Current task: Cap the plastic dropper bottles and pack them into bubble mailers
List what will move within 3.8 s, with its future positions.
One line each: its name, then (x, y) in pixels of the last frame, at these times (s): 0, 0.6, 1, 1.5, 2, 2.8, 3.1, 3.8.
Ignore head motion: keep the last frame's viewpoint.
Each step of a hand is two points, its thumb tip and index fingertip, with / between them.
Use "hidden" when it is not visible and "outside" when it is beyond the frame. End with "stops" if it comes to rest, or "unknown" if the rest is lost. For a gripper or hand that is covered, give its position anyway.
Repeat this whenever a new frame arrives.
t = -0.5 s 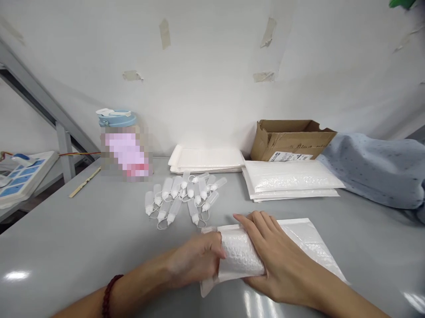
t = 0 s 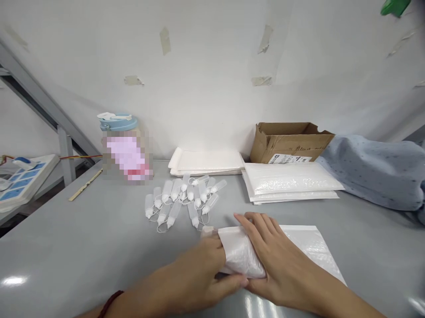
white bubble mailer: (272, 254) (278, 245) (274, 245) (275, 249) (274, 252) (271, 269) (271, 264) (287, 254)
left hand: (245, 276)/(243, 270) (217, 229)/(212, 240) (212, 235)/(195, 256) (229, 243)/(237, 245) (244, 257)/(250, 241) (255, 301)/(230, 287) (247, 274)/(226, 277) (222, 246)/(214, 256)
right hand: (241, 273)/(233, 220) (233, 273)/(222, 235) (232, 267)/(222, 237) (256, 221)/(251, 227) (257, 220)/(256, 232) (251, 231)/(250, 248) (255, 226)/(253, 240) (243, 253)/(237, 258)

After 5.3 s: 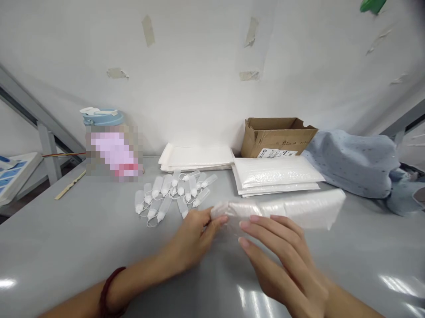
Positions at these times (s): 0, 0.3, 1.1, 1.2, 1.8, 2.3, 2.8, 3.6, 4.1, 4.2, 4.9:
white bubble mailer: (279, 212) (285, 172) (283, 165) stops
white bubble mailer: (198, 155) (198, 155) (198, 155) (198, 155) (194, 152) (193, 209) (201, 213) (233, 246) (235, 239) (234, 235) (237, 229)
left hand: (227, 216)/(213, 235) (251, 167)/(246, 181) (236, 163)/(231, 162) (224, 162)/(220, 159) (205, 162)/(204, 154) (192, 225)/(206, 221) (165, 196)/(168, 200) (197, 250)/(199, 250) (203, 244)/(199, 247) (200, 241)/(192, 247) (155, 191)/(146, 201)
right hand: (260, 250)/(242, 248) (252, 265)/(236, 261) (239, 233)/(230, 232) (239, 226)/(230, 226) (237, 223)/(231, 227) (249, 196)/(233, 206) (253, 202)/(254, 206) (230, 283)/(209, 229) (236, 254)/(217, 218) (238, 247)/(220, 218) (239, 238)/(227, 215)

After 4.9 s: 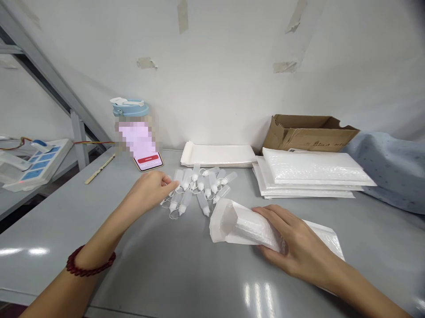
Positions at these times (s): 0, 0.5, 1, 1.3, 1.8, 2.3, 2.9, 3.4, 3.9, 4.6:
white bubble mailer: (276, 234) (275, 232) (272, 235) (272, 231) (273, 233) (275, 230) (267, 226) (269, 235) (277, 224) (273, 228)
plastic dropper bottle: hidden (190, 173) (223, 232) hidden hidden hidden hidden hidden hidden hidden
plastic dropper bottle: hidden hidden hidden hidden (185, 182) (188, 175) (218, 211) hidden hidden hidden
plastic dropper bottle: hidden hidden hidden hidden hidden hidden hidden hidden (186, 179) (216, 217)
left hand: (178, 184)/(169, 193) (188, 183)/(180, 191) (222, 238)/(215, 233) (200, 188)/(201, 194) (193, 182)/(187, 185) (186, 176)/(182, 180) (204, 204)/(201, 210) (222, 237)/(230, 246) (189, 185)/(179, 194) (207, 221)/(207, 219)
right hand: (265, 241)/(252, 216) (263, 241)/(251, 214) (262, 248)/(246, 216) (264, 245)/(247, 216) (264, 248)/(248, 215) (264, 241)/(251, 212) (268, 243)/(255, 207) (263, 249)/(245, 215) (267, 232)/(258, 200) (262, 239)/(251, 206)

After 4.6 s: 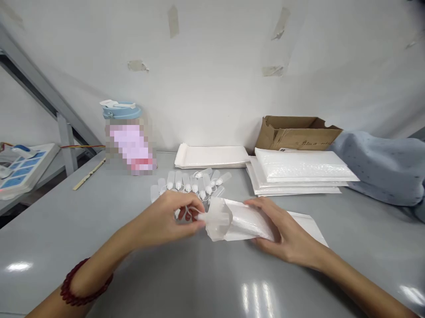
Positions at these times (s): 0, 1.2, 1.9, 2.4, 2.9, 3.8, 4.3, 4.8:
white bubble mailer: (266, 224) (270, 236) (280, 244) (272, 237) (255, 223) (259, 230) stops
left hand: (202, 222)/(201, 220) (228, 243)/(244, 242) (229, 208)/(253, 238) (220, 211)/(228, 229) unknown
right hand: (257, 237)/(245, 206) (265, 216)/(265, 223) (264, 225)/(264, 232) (268, 226)/(269, 234) (248, 245)/(240, 225) (237, 278)/(219, 244) (231, 285)/(221, 239) (224, 284)/(214, 240)

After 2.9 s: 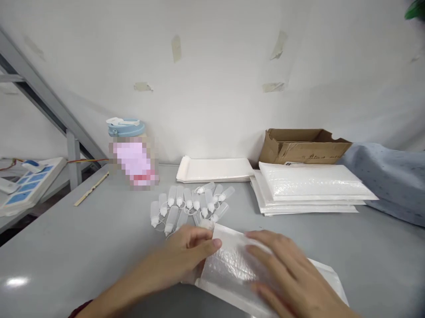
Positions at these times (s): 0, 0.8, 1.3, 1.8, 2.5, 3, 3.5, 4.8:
white bubble mailer: (262, 276) (272, 279) (272, 280) (274, 278) (304, 267) (342, 268) hidden (334, 242)
right hand: (255, 278)/(245, 252) outside/(222, 273) outside/(224, 267) outside/(217, 268) (271, 275)/(253, 273) (325, 245)/(300, 243) (295, 291)/(295, 314) (288, 280)/(286, 304)

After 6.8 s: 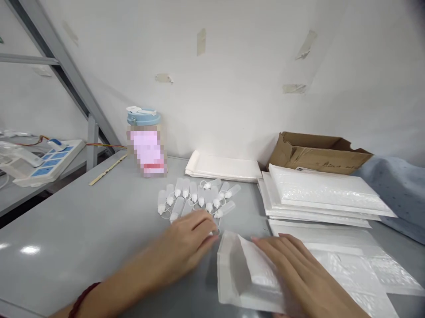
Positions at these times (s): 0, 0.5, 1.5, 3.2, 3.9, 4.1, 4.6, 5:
white bubble mailer: (296, 283) (302, 285) hidden (281, 302) (289, 301) (286, 298) (280, 304) (278, 303)
plastic dropper bottle: (177, 209) hidden hidden (175, 210) (176, 192) (201, 240) (226, 283) (222, 263)
left hand: (217, 242)/(213, 250) (203, 226)/(208, 201) (186, 215)/(176, 227) (174, 216)/(160, 229) (178, 206)/(166, 215) (187, 247)/(181, 249) (218, 286)/(220, 285) (217, 251)/(218, 263)
right hand: (267, 312)/(251, 247) (282, 292)/(257, 232) unknown

